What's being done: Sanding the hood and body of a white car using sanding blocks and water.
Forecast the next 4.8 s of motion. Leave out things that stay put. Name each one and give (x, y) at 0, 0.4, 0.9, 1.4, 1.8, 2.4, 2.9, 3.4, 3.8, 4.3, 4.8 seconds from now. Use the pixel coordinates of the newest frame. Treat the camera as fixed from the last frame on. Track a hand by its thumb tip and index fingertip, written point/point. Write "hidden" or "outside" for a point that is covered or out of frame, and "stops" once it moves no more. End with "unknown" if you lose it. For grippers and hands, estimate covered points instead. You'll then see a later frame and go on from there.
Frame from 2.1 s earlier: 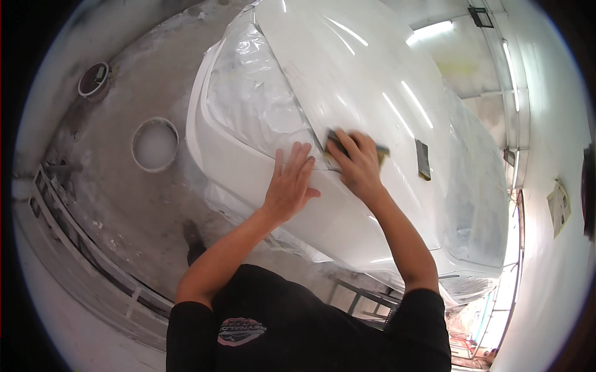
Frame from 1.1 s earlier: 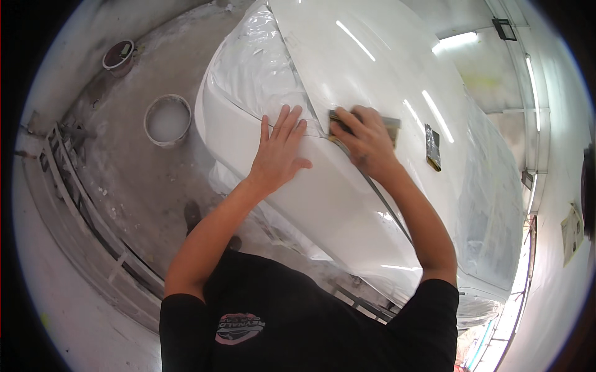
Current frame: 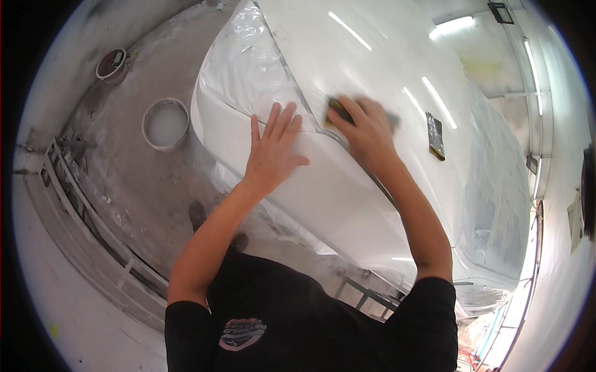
sanding block wrapped in grey and yellow sandpaper: (361, 115) (349, 93) (365, 75) (401, 248) (381, 271) (399, 279) (343, 245) (333, 69) outside outside (306, 6)
left hand: (309, 161)/(302, 117) (307, 159)/(301, 113) (314, 154)/(309, 105) (387, 224)/(404, 190) (379, 127)/(361, 87) (401, 256)/(407, 241) (354, 244)/(362, 219) (351, 90)/(345, 67) (305, 11)/(296, 5) (320, 4)/(307, 1) (327, 16)/(314, 15)
right hand: (349, 131)/(338, 118) (334, 110)/(328, 96) (344, 85)/(342, 71) (394, 260)/(403, 247) (377, 281)/(385, 270) (412, 277)/(404, 265) (367, 219)/(342, 212) (432, 145)/(442, 133) (431, 140)/(434, 125) stops

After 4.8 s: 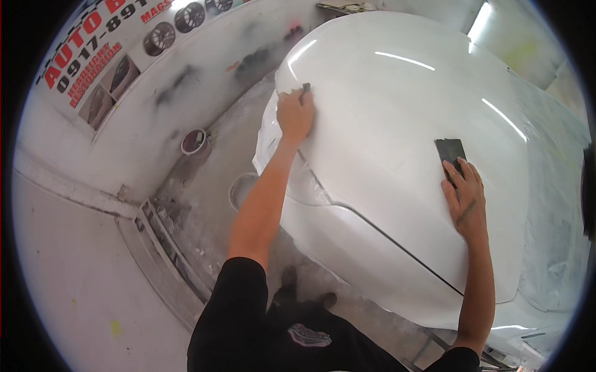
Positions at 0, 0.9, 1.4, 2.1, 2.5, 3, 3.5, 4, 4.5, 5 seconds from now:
sanding block wrapped in grey and yellow sandpaper: (300, 98) (302, 101) (306, 123) (285, 115) (274, 117) (285, 139) (274, 119) (290, 148) (286, 131) (302, 118)
left hand: (318, 100)/(312, 101) (314, 104)/(309, 109) (317, 122)/(310, 123) (296, 119)/(294, 111) (290, 119)/(291, 111) (298, 134)/(300, 124) (291, 122)/(293, 113) (301, 141)/(303, 133) (303, 131)/(304, 125) (320, 117)/(318, 110)

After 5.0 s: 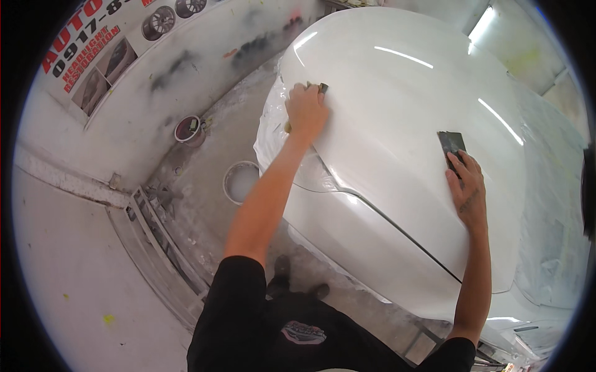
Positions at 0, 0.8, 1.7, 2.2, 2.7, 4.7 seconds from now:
sanding block wrapped in grey and yellow sandpaper: (309, 102) (318, 88) (344, 118) (337, 114) (326, 101) (291, 68)
left hand: (328, 103)/(326, 96) (341, 96)/(335, 91) (356, 128)/(354, 115) (339, 112)/(336, 105) (330, 97)/(329, 90) (304, 69)/(299, 69)
right hand: (455, 174)/(457, 158) (457, 174)/(460, 157) (458, 174)/(459, 157) (460, 178)/(461, 161) (452, 178)/(457, 160) (437, 174)/(445, 157)

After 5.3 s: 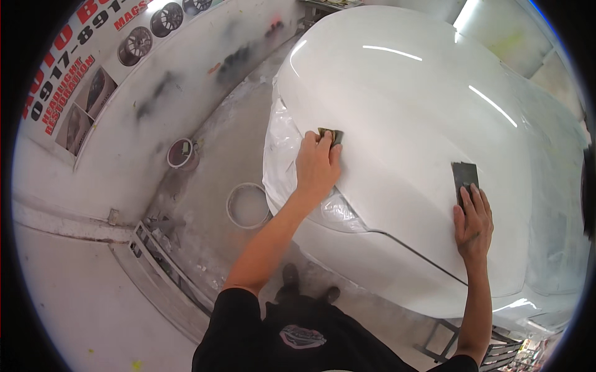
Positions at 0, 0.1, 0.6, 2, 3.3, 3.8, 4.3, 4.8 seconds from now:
sanding block wrapped in grey and yellow sandpaper: (327, 140) (311, 118) (286, 96) (262, 87) (271, 89) (293, 178) (240, 210) (191, 174)
left hand: (335, 137)/(328, 135) (316, 115)/(309, 116) (302, 101)/(296, 100) (273, 83)/(271, 84) (277, 82)/(277, 83) (273, 157)/(280, 139) (218, 203)/(229, 186) (184, 176)/(192, 165)
right hand: (462, 208)/(468, 190) (458, 207)/(464, 189) (456, 206)/(460, 187) (452, 202)/(456, 186) (457, 206)/(461, 188) (368, 230)/(373, 201) (258, 219)/(255, 202) (191, 181)/(195, 168)

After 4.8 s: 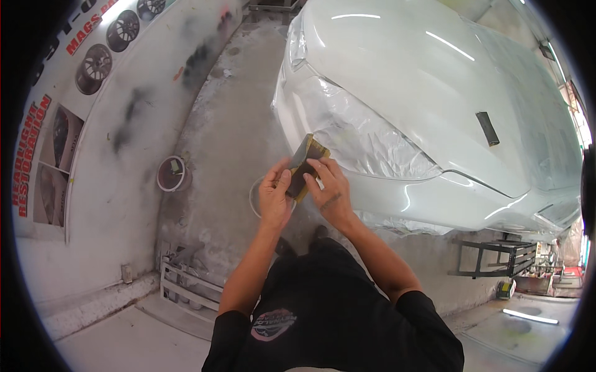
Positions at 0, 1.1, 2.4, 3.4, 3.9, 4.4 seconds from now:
sanding block wrapped in grey and yellow sandpaper: (304, 167) (298, 132) (245, 130) (241, 134) (237, 129) (232, 127)
left hand: (291, 173)/(290, 159) (286, 134)/(296, 129) (233, 133)/(252, 123) (236, 134)/(245, 111) (231, 149)/(245, 127) (230, 148)/(242, 131)
right hand: (312, 174)/(317, 158) (306, 138)/(316, 127) (239, 152)/(252, 134) (284, 131)/(276, 140) (267, 121)/(262, 133) (270, 121)/(265, 134)

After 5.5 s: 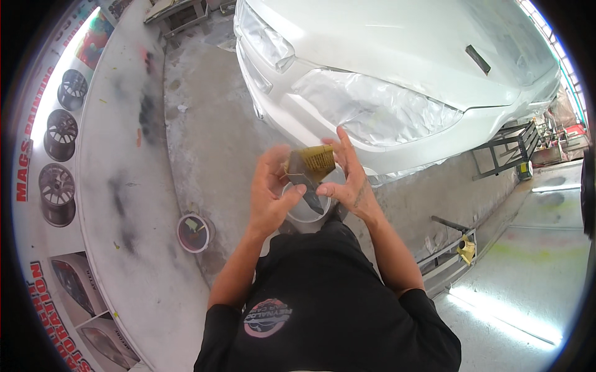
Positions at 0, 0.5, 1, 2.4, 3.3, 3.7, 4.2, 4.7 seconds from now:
sanding block wrapped in grey and yellow sandpaper: (310, 174) (303, 190) (297, 234) (301, 256) (301, 255) (297, 251) (293, 243) (290, 232)
left hand: (304, 188)/(285, 145) (306, 211)/(291, 160) (298, 194)/(302, 184) (296, 214)/(293, 215) (298, 209)/(301, 204) (301, 209)/(304, 201) (296, 196)/(301, 193) (294, 186)/(296, 181)
right hand: (319, 190)/(343, 130) (319, 207)/(309, 165) (323, 230)/(304, 216) (322, 244)/(314, 233) (325, 244)/(305, 233) (323, 242)/(302, 230) (316, 233)/(299, 220) (313, 221)/(292, 208)

